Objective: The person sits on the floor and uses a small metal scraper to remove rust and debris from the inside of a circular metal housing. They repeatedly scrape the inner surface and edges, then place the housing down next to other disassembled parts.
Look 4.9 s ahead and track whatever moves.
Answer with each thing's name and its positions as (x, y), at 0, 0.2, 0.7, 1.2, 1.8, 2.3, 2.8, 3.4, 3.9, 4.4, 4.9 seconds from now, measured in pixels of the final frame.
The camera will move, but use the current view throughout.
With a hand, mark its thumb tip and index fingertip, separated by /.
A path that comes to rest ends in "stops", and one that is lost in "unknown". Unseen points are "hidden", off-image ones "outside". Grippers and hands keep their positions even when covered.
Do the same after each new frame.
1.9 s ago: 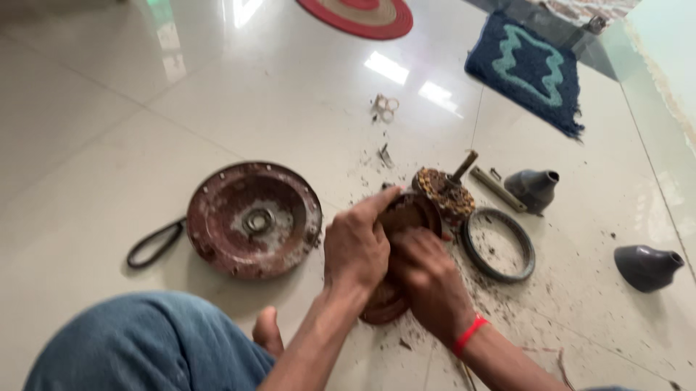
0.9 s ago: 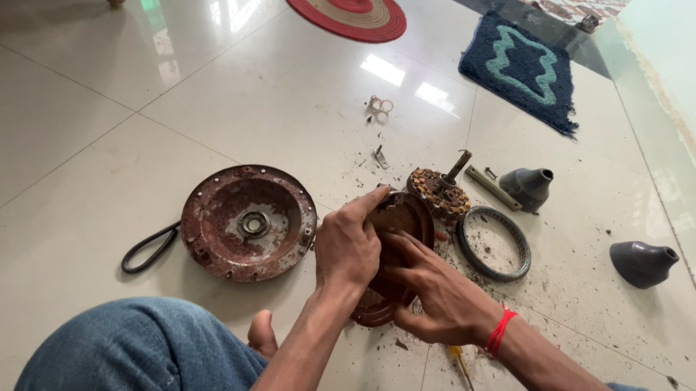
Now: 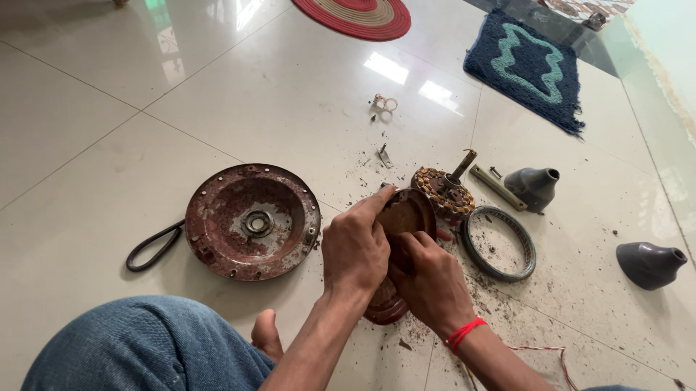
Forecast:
right hand: (391, 263)/(395, 240) (390, 257)/(398, 240) (393, 235)/(392, 260) (385, 264)/(395, 245) (384, 264)/(392, 242) (393, 259)/(396, 239) (397, 228)/(396, 245) (388, 242)/(396, 234) (390, 261)/(386, 229) (393, 267)/(405, 232) (397, 231)/(399, 247)

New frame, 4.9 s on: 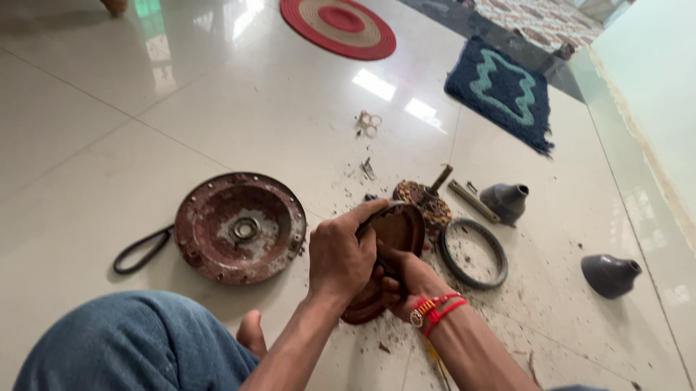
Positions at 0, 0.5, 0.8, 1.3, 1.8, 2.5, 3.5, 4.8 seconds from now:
left hand: (367, 226)/(383, 198) (358, 217)/(371, 193) (357, 229)/(370, 202) (368, 227)/(382, 204) (369, 228)/(385, 204) (366, 223)/(379, 201) (381, 223)/(393, 200) (374, 220)/(386, 201)
right hand: (380, 241)/(381, 256) (374, 259)/(386, 234) (373, 266)/(374, 249) (387, 261)/(389, 249) (381, 253)/(381, 258) (370, 273)/(381, 249) (386, 256)/(391, 270) (381, 259)/(396, 270)

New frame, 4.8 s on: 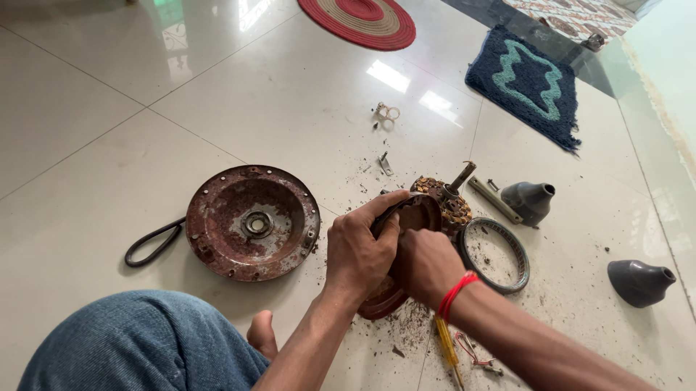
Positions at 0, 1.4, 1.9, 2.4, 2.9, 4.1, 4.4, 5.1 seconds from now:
left hand: (390, 218)/(402, 198) (396, 208)/(406, 192) (396, 209)/(406, 193) (407, 210)/(418, 197) (401, 208)/(412, 193) (398, 210)/(408, 195) (411, 216)/(421, 201) (406, 206)/(407, 184)
right hand: (395, 257)/(410, 268) (406, 270)/(407, 262) (388, 264)/(400, 262) (410, 253)/(424, 266) (390, 268)/(399, 273) (390, 261)/(401, 264) (394, 251)/(411, 267) (394, 269)/(412, 249)

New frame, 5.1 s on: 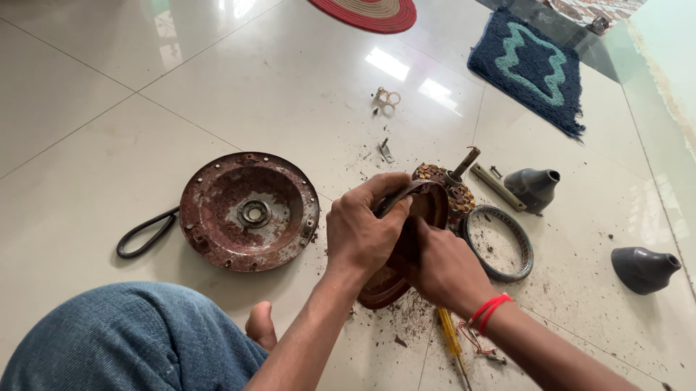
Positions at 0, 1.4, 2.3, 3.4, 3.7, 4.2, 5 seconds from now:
left hand: (408, 194)/(408, 171) (408, 198)/(401, 182) (391, 189)/(387, 180) (407, 197)/(405, 185) (404, 194)/(402, 181) (405, 194)/(401, 182) (410, 191)/(405, 176)
right hand: (395, 258)/(414, 238) (395, 225)/(405, 244) (388, 247)/(407, 257) (405, 220)/(412, 241) (397, 218)/(406, 245) (401, 238)/(415, 256) (401, 223)/(419, 241)

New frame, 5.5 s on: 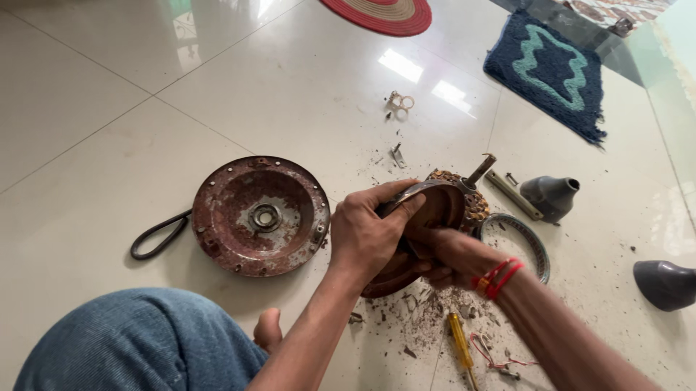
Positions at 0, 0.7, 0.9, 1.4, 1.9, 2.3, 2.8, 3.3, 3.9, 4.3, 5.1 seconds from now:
round dark brown metal housing cover: (411, 238) (412, 238) (411, 239) (412, 239) (409, 238) (414, 239) (408, 240) (411, 239) (414, 245) (400, 247) (398, 245)
small flat brown scraper: (411, 248) hidden hidden hidden hidden (420, 246) hidden hidden hidden (436, 248) (415, 214)
left hand: (418, 201)/(416, 189) (421, 199)/(415, 185) (420, 198)/(416, 184) (419, 200)/(412, 185) (416, 197)/(411, 182) (422, 202)/(419, 186) (412, 202)/(407, 188) (420, 200)/(416, 186) (422, 205)/(417, 195) (396, 199)/(387, 190) (392, 196)/(383, 190)
right hand: (411, 232)/(426, 252) (416, 255)/(431, 254) (407, 251)/(417, 259) (403, 246)/(419, 260) (395, 253)/(415, 249) (411, 228)/(425, 245) (402, 255)/(420, 243) (407, 235)/(421, 258) (430, 220)/(414, 254) (430, 222)/(415, 247) (411, 224)/(416, 199)

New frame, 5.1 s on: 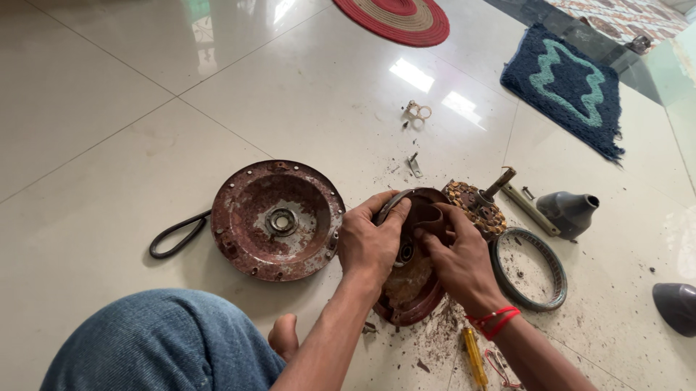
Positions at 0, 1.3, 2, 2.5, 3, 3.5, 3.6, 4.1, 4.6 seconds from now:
small flat brown scraper: (428, 224) (422, 226) (409, 226) hidden hidden hidden hidden hidden hidden
left hand: (407, 205)/(397, 199) (406, 202)/(395, 198) (401, 210)/(389, 202) (400, 205)/(396, 201) (400, 203)/(387, 197) (399, 207)/(391, 201) (396, 214)/(389, 211) (398, 211)/(393, 209) (402, 209)/(391, 204)
right hand: (423, 234)/(430, 209) (433, 246)/(434, 235) (416, 245)/(417, 218) (412, 247)/(403, 236) (406, 266)/(391, 258) (409, 261)/(397, 252) (412, 248)/(408, 235) (409, 253)/(402, 242) (416, 252)/(405, 235)

